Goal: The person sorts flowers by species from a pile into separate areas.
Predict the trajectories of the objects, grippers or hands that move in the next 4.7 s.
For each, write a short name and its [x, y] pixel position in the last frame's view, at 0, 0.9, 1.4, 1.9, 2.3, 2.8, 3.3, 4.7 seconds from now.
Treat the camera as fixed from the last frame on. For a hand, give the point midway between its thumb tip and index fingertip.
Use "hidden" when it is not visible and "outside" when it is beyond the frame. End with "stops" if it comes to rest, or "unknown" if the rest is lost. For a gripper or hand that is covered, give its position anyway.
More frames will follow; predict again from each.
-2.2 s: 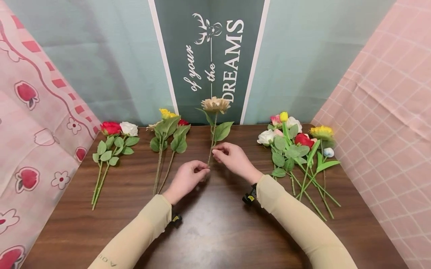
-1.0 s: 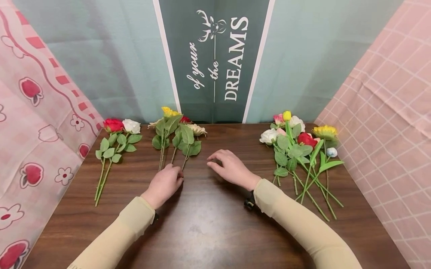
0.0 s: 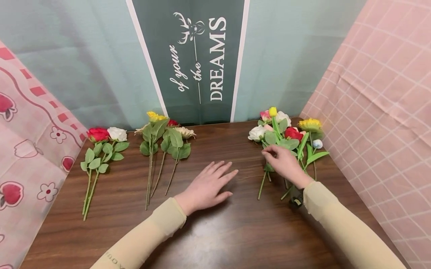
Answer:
pink tulip: [301, 153] [299, 160] [295, 153] [232, 149] [210, 150] [211, 151] [216, 154] [217, 153]
blue and white tulip: [308, 162] [308, 162] [308, 162] [308, 162] [308, 162] [308, 162] [308, 162] [303, 169]
left hand: [239, 183] [281, 205] [266, 189] [234, 177] [220, 180] [206, 175] [203, 179] [258, 187]
right hand: [269, 152] [305, 163] [300, 152] [236, 148] [213, 151] [214, 149] [220, 156] [303, 152]

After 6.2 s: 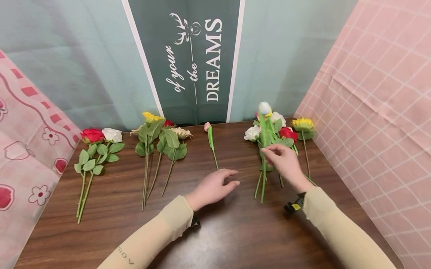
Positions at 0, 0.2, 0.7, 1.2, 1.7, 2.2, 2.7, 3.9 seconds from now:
blue and white tulip: [265, 152] [238, 146] [207, 141] [212, 142] [221, 155] stops
pink tulip: [288, 160] [288, 160] [288, 160] [288, 160] [288, 160] [288, 160] [288, 160] [293, 147]
left hand: [243, 178] [236, 172] [219, 171] [210, 168] [212, 175] [230, 177] [267, 184] [268, 187]
right hand: [268, 151] [242, 144] [212, 139] [218, 139] [225, 153] [247, 147] [295, 152] [297, 144]

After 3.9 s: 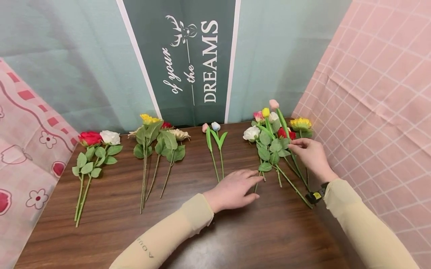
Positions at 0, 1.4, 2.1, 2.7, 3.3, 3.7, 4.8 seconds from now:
pink tulip: [291, 147] [212, 147] [213, 154] stops
yellow sunflower: [301, 137] [301, 137] [301, 137] [301, 137] [301, 137] [303, 146] [271, 131]
left hand: [266, 187] [217, 177] [218, 173] [232, 168] [272, 198] [286, 195] [244, 170]
right hand: [295, 145] [218, 144] [240, 145] [282, 144] [314, 146] [309, 148] [273, 132]

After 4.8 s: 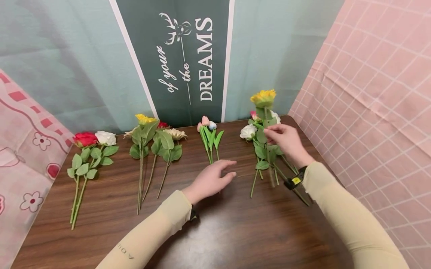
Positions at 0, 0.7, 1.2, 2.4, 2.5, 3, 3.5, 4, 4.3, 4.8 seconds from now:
yellow sunflower: [267, 129] [214, 132] [200, 134] [160, 145] stops
white tulip: [291, 157] [291, 157] [291, 157] [291, 157] [291, 157] [291, 157] [291, 157] [292, 160] [303, 158] [307, 155]
left hand: [241, 169] [217, 169] [199, 171] [158, 178] [163, 176] [204, 174] [247, 187] [272, 199] stops
right hand: [269, 130] [216, 136] [201, 138] [205, 156] [211, 153] [253, 142] [300, 148] [301, 164] [313, 163] [314, 158]

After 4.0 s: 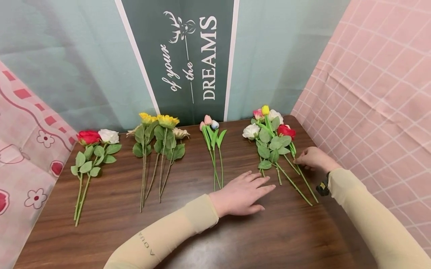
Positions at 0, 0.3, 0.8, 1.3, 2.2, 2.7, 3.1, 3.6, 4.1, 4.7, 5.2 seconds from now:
white tulip: [295, 160] [306, 158] [311, 155] [287, 133] [219, 140] [205, 150] [200, 159] [206, 156] stops
left hand: [275, 199] [277, 202] [274, 200] [257, 177] [223, 165] [211, 169] [207, 166] [214, 167] [227, 163] [274, 196] unknown
right hand: [304, 164] [316, 163] [317, 159] [292, 136] [222, 140] [225, 144] [239, 146] [255, 148] [288, 148] [292, 160] [285, 168]

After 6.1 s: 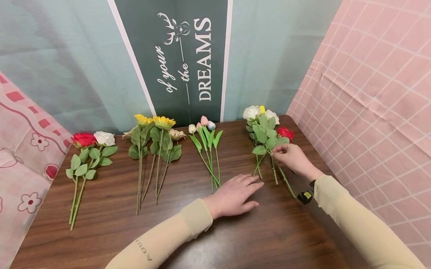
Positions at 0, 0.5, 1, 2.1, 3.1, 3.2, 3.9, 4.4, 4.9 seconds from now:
white rose: [268, 146] [243, 128] [202, 126] [113, 138] [79, 166] stops
left hand: [266, 195] [236, 168] [210, 162] [116, 175] [82, 190] [88, 181] [194, 178] [238, 190] [256, 197]
right hand: [277, 155] [245, 138] [206, 138] [183, 162] [179, 173] [185, 169] [255, 145] [273, 156] [266, 162]

